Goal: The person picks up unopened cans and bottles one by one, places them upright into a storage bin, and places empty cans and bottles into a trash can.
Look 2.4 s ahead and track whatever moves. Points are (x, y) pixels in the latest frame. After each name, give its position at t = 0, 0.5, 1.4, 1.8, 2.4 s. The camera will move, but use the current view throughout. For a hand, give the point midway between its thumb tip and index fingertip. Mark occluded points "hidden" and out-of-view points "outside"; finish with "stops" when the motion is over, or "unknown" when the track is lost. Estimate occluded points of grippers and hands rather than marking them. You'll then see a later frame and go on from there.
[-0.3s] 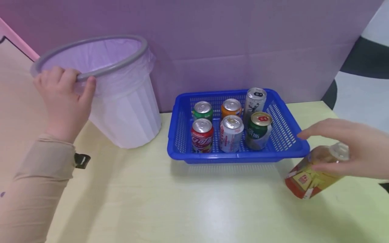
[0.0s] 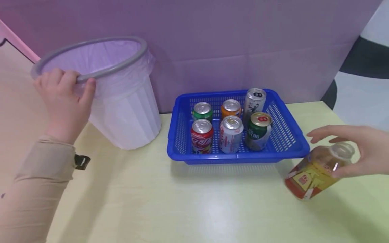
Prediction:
plastic tea bottle with yellow and red label: (318, 173) (318, 173) (330, 159) (289, 122) (213, 51)
right hand: (318, 154) (323, 161) (339, 144) unknown

